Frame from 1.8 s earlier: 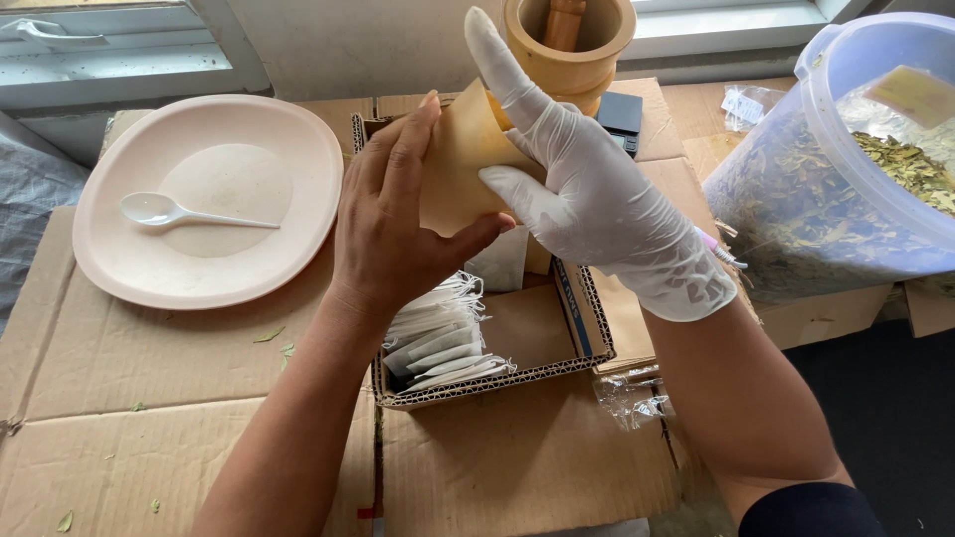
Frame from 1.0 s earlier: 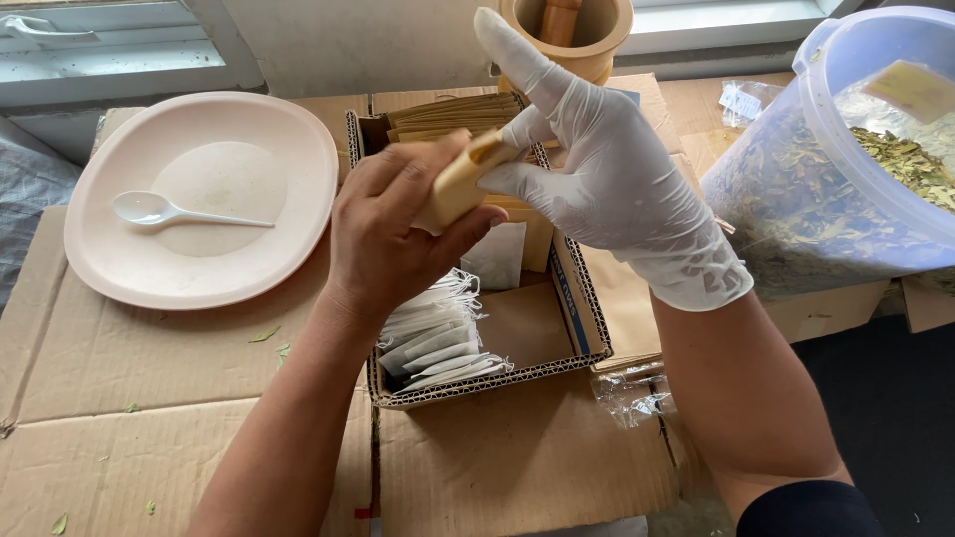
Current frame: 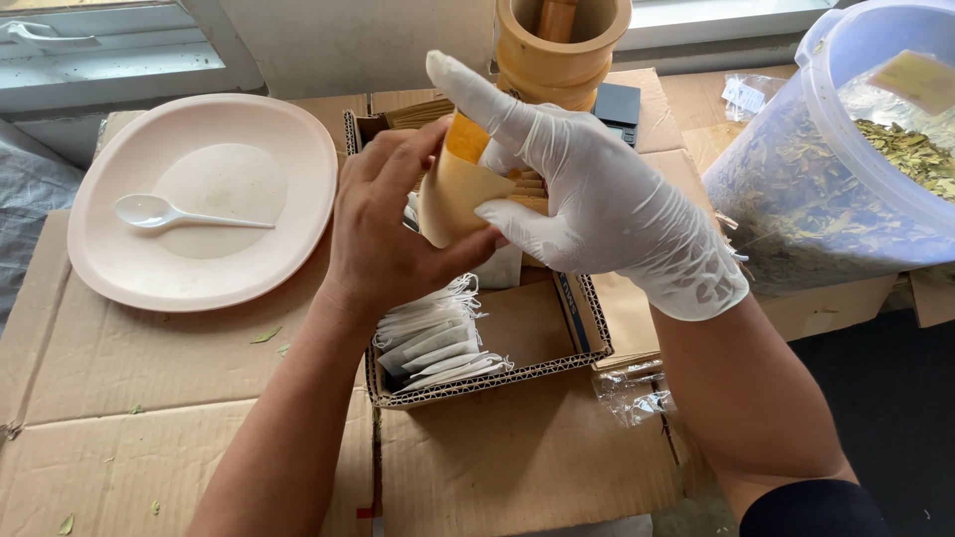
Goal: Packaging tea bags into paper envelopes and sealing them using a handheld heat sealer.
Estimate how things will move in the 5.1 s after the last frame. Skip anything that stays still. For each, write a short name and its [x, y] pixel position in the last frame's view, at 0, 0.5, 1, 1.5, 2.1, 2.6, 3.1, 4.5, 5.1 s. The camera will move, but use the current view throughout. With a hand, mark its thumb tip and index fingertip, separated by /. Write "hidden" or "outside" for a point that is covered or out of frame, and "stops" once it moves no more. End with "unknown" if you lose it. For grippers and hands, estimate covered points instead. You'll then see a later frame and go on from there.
brown paper envelope: [463, 186] [448, 160] [435, 166] [440, 166] [444, 169] [463, 184] [463, 186] [458, 186] [455, 181]
white filled tea bag: [498, 264] [498, 264] [498, 264] [492, 239] [501, 148] [521, 103] [489, 120] [502, 127] [493, 140]
left hand: [501, 231]/[449, 123] [501, 199]/[433, 117] [497, 208]/[408, 124] [495, 211]/[411, 126] [496, 215]/[413, 124] [513, 241]/[437, 132] [517, 244]/[439, 132] [517, 239]/[430, 123] [512, 235]/[435, 121]
right hand: [515, 203]/[441, 65] [501, 170]/[476, 24] [490, 219]/[483, 133] [487, 207]/[501, 147] [513, 113]/[519, 126] outside/[592, 101] [533, 70]/[578, 71] [494, 122]/[529, 122] [461, 136]/[465, 20]

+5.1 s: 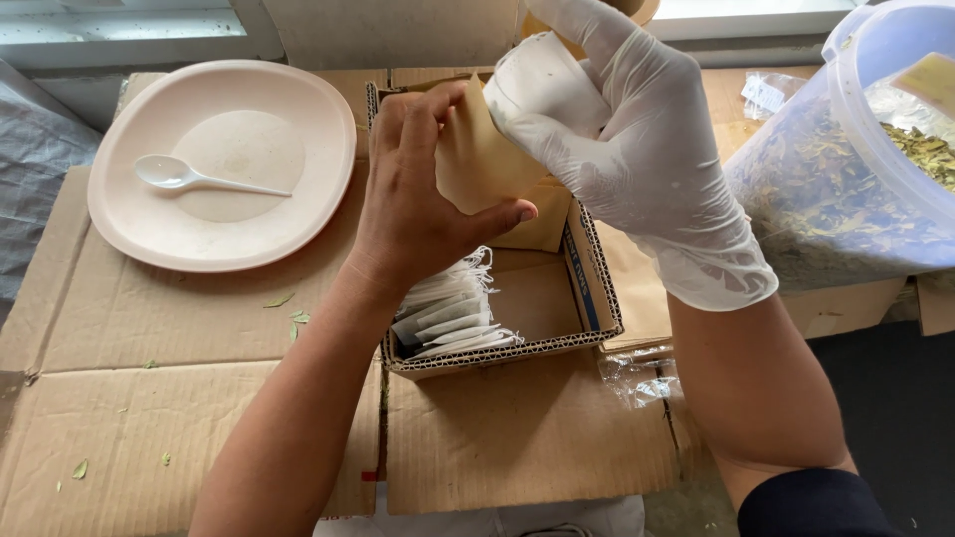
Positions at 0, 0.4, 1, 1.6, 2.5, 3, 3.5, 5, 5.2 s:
brown paper envelope: [480, 154] [481, 156] [484, 162] [494, 172] [505, 203] [501, 214] [496, 210] [496, 203] [494, 192]
white filled tea bag: [543, 90] [542, 93] [517, 104] [533, 113] [523, 153] [515, 166] [514, 166] hidden hidden
left hand: [532, 211]/[465, 91] [528, 209]/[465, 96] [527, 212]/[466, 97] [548, 247]/[489, 111] [485, 170]/[476, 139] [485, 172]/[469, 146] [483, 174]/[463, 141] [473, 168]/[450, 137] [481, 165]/[445, 119]
right hand: [496, 101]/outside [507, 108]/outside [528, 128]/outside [528, 165]/outside [523, 166]/[504, 49] [514, 173]/[495, 75] [517, 190]/[488, 63] [504, 214]/[473, 78] [512, 188]/[479, 61]

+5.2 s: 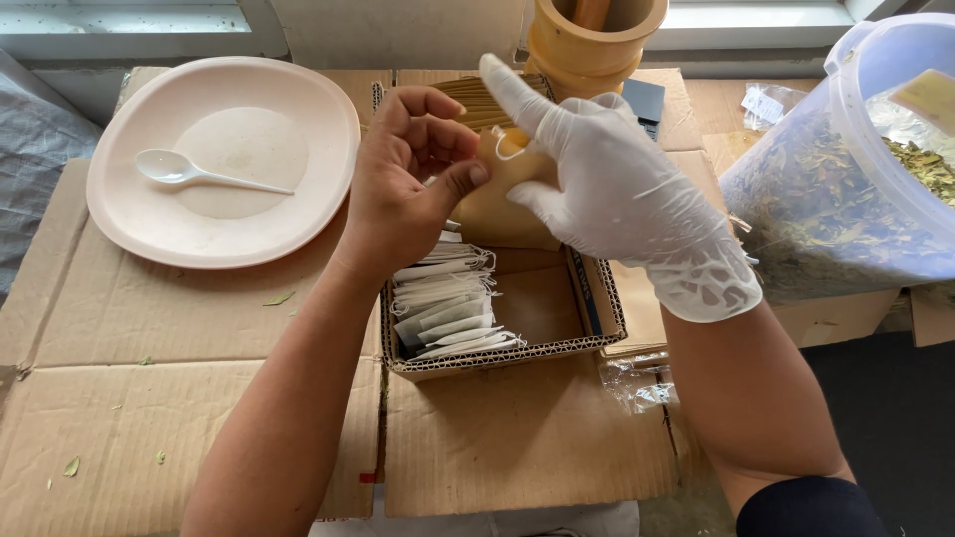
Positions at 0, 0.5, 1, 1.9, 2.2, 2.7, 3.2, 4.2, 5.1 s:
brown paper envelope: [501, 194] [501, 193] [506, 183] [507, 174] [513, 181] [512, 181] [502, 170] [505, 215] [526, 189]
left hand: [489, 167]/[454, 119] [486, 172]/[442, 141] [482, 168]/[441, 139] [470, 160]/[445, 130] [472, 167]/[447, 136] [478, 168]/[446, 137] [466, 159]/[452, 122] [506, 192]/[492, 142] [497, 170]/[485, 149]
right hand: [519, 189]/[490, 62] [518, 189]/[496, 56] [523, 183]/[513, 18] [521, 156]/[508, 75] [527, 148]/[521, 2] [511, 193]/[511, 38] [526, 150]/[521, 56] [524, 190]/[479, 123] [544, 184]/[520, 108]

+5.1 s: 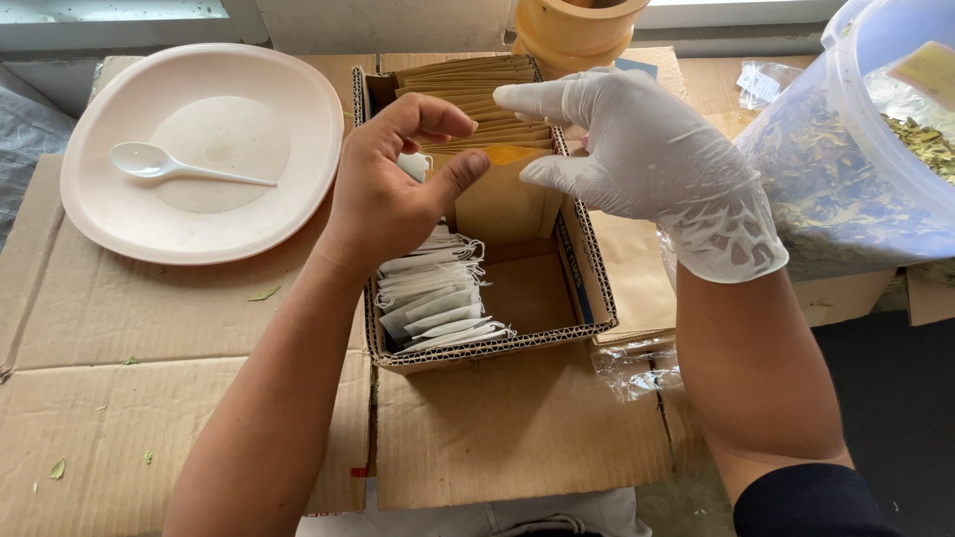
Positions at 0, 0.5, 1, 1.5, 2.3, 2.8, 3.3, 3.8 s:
brown paper envelope: [500, 197] [500, 197] [500, 197] [500, 197] [517, 199] [526, 199] [503, 200] [502, 201]
pink handheld heat sealer: hidden [621, 177] [666, 176] [666, 179] [676, 153] [583, 108] [536, 148] [526, 162]
left hand: [481, 156]/[469, 134] [575, 182]/[562, 75] [659, 217]/[673, 156] [667, 226]/[642, 205] [629, 188]/[615, 137] [496, 213]/[480, 172] [455, 178]/[451, 167] [479, 201]/[458, 164]
right hand: [531, 170]/[505, 91] [567, 186]/[545, 109] [687, 179]/[682, 133] [676, 225]/[666, 174] [643, 188]/[668, 92] [588, 162]/[595, 45] [538, 182]/[541, 107] [517, 184]/[539, 139]

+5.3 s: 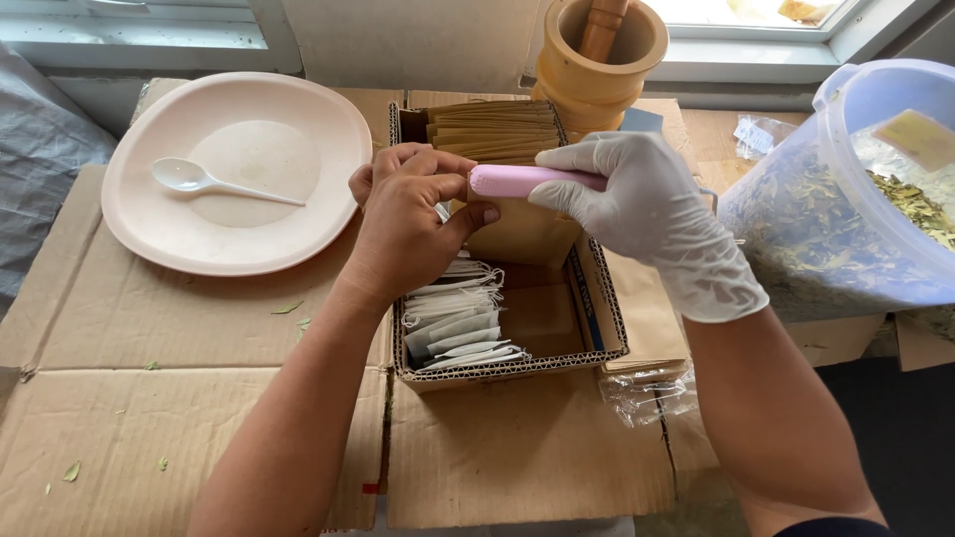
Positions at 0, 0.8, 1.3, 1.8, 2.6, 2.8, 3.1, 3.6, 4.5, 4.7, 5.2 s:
brown paper envelope: [522, 227] [523, 226] [525, 226] [526, 225] [524, 223] [523, 223] [522, 225] [521, 225] [518, 226] [514, 224] [502, 203]
pink handheld heat sealer: [534, 182] [536, 176] [536, 176] [535, 182] [533, 182] [532, 182] [530, 180] [528, 182] [525, 182] [523, 177] [527, 155]
left hand: [498, 209]/[489, 207] [493, 200]/[484, 202] [495, 205]/[488, 207] [501, 209]/[491, 213] [491, 210]/[495, 190] [492, 210]/[495, 188] [497, 210]/[494, 196] [495, 207]/[495, 184] [492, 207]/[494, 181] [489, 201]/[493, 184] [486, 207]/[474, 172]
right hand: [539, 181]/[537, 162] [531, 191]/[531, 171] [534, 195]/[531, 162] [532, 199]/[530, 170] [529, 182]/[538, 190] [530, 183]/[534, 190] [527, 186]/[544, 196] [526, 187]/[539, 196] [525, 185]/[529, 189] [521, 179]/[556, 200] [528, 161]/[562, 185]

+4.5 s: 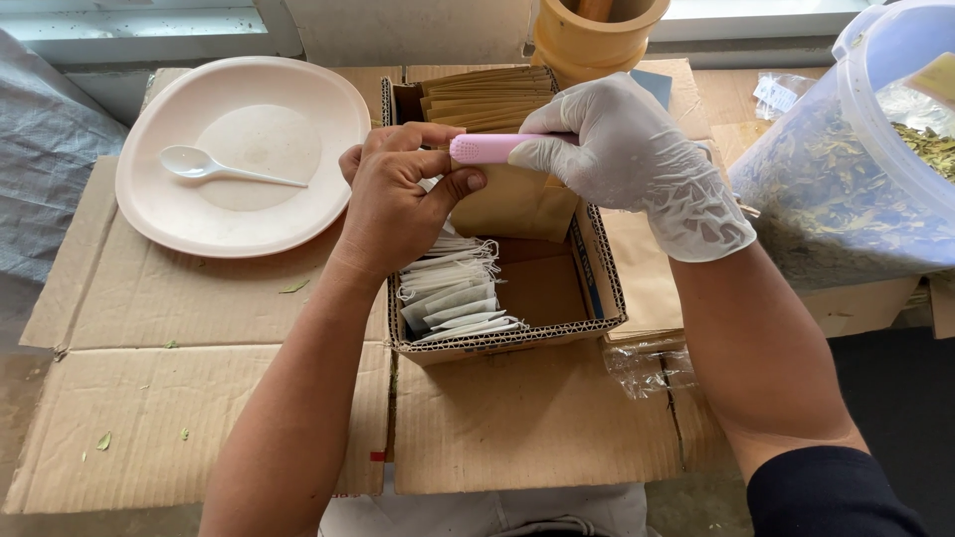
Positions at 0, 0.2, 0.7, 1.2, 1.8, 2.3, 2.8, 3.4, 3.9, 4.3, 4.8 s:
brown paper envelope: [510, 195] [506, 193] [494, 173] [495, 177] [494, 176] [500, 186] [510, 188] [507, 198] [510, 196] [509, 186] [511, 188]
pink handheld heat sealer: [515, 149] [512, 144] [515, 120] [513, 124] [513, 127] [511, 139] [515, 136] [511, 157] [511, 155] [521, 143] [522, 145]
left hand: [483, 177]/[485, 150] [479, 171]/[483, 153] [477, 177]/[465, 142] [471, 177]/[463, 156] [478, 170]/[467, 139] [469, 156]/[469, 129] [529, 159]/[495, 118] [518, 189]/[482, 163] [497, 212]/[495, 155] [501, 184]/[485, 137] [497, 167]/[480, 151]
right hand: [514, 152]/[520, 157] [510, 146]/[548, 166] [516, 126]/[552, 150] [516, 129]/[567, 154] [512, 128]/[570, 154] [507, 141]/[570, 162] [516, 138]/[545, 164] [505, 159]/[512, 173] [512, 158]/[514, 163] [522, 147]/[525, 152] [521, 149]/[531, 165]

